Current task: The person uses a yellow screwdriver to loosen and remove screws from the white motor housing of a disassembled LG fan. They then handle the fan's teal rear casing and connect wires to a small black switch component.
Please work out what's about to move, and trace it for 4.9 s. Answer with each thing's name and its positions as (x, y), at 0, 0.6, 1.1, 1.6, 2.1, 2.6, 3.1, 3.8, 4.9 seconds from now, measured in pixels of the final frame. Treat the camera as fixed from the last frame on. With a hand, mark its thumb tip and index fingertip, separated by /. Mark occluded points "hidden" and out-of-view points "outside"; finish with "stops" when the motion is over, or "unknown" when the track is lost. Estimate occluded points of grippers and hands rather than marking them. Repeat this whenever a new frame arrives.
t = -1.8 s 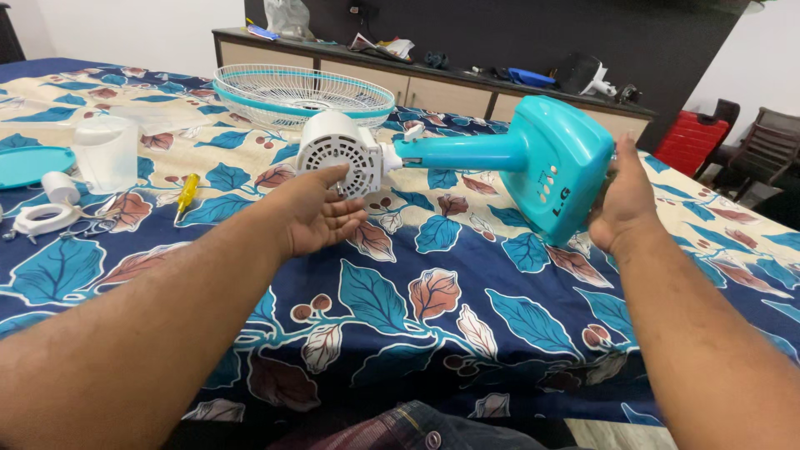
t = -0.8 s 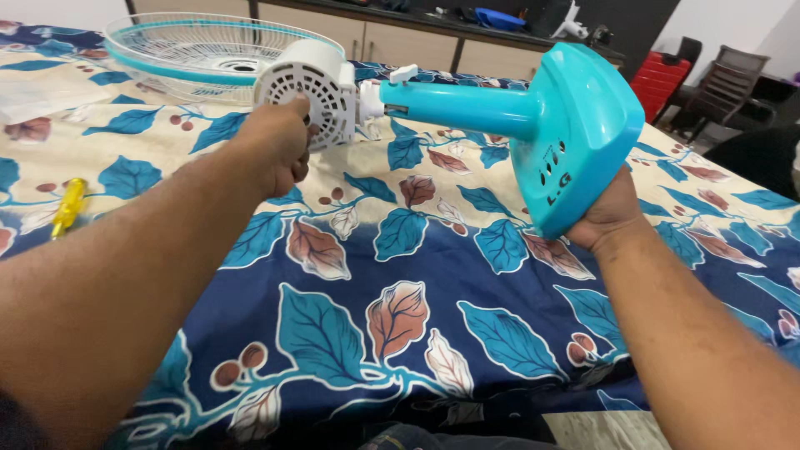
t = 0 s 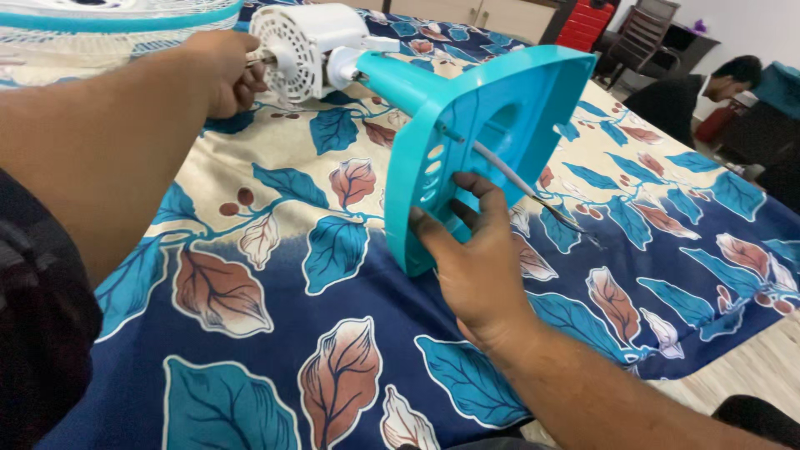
teal fan body with white motor: (456, 131) (496, 143) (469, 135) (447, 173) (453, 181) (451, 184) (452, 185) (451, 178) (451, 178)
white-sleeved fan wire bundle: (522, 185) (522, 185) (522, 185) (522, 185) (480, 228) (462, 216) (447, 211) (443, 212) (434, 221)
left hand: (253, 37)/(260, 64) (389, 101)/(397, 126) (400, 158)/(399, 140) (364, 197)/(366, 173) (367, 239)/(359, 228) (366, 241)/(358, 235) (367, 239)/(359, 233) (417, 246)/(405, 257) (212, 226)/(197, 212)
right hand: (413, 213)/(453, 177) (612, 125)/(642, 120) (545, 145)/(552, 136) (507, 208)/(521, 205) (469, 242)/(482, 252) (444, 225)/(445, 238) (429, 218)/(427, 228) (426, 227)/(423, 236) (434, 223)/(434, 236)

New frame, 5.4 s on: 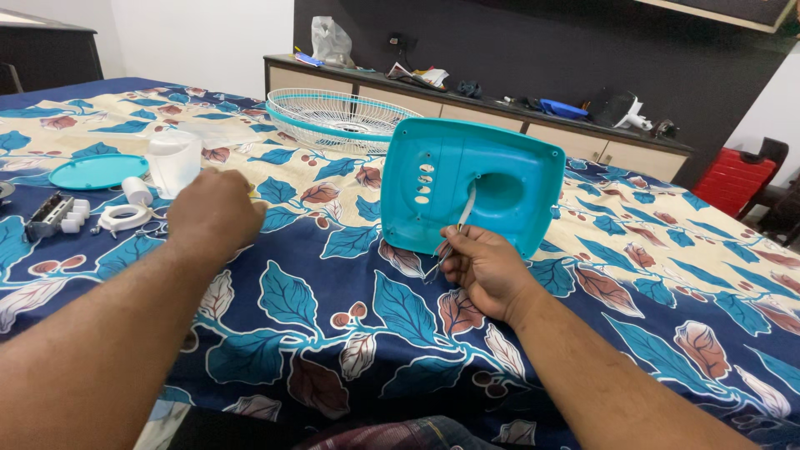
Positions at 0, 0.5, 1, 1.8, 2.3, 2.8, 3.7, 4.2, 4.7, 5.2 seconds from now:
left hand: (263, 208)/(243, 198) (433, 261)/(421, 255) (416, 244)/(411, 257) (414, 261)/(428, 259) (421, 247)/(417, 261) (421, 249)/(416, 260) (453, 234)/(428, 249) (461, 238)/(454, 251) (464, 247)/(450, 262) (464, 252)/(448, 265)
right hand: (451, 231)/(444, 237) (441, 238)/(434, 231) (451, 240)/(439, 231) (451, 233)/(442, 233) (451, 239)/(444, 234) (449, 242)/(444, 234) (466, 219)/(456, 228) stops

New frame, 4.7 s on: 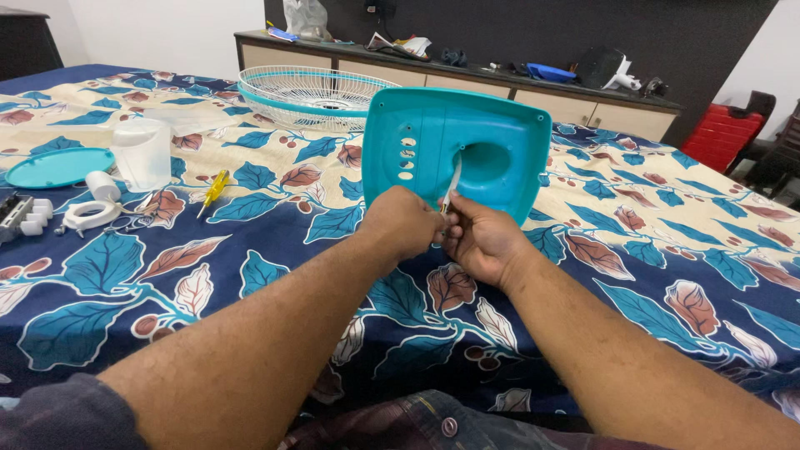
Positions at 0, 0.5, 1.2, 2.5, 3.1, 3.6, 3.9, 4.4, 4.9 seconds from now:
black switch with white buttons: (20, 217) (20, 217) (20, 217) (202, 135) (369, 208) (368, 217) (373, 214) (368, 202) (376, 202)
left hand: (449, 218)/(436, 236) (449, 224)/(434, 238) (138, 172)/(126, 175) (210, 158)/(186, 140) (361, 192)/(357, 178) (355, 211)/(360, 191) (361, 206)/(364, 183) (354, 206)/(348, 175) (361, 212)/(349, 181)
right hand: (454, 190)/(443, 203) (449, 194)/(444, 200) (312, 256)/(320, 238) (308, 238)/(311, 224) (457, 191)/(456, 215) (449, 200)/(439, 206) (422, 212)/(420, 211) (437, 210)/(433, 210) (421, 215)/(436, 189)

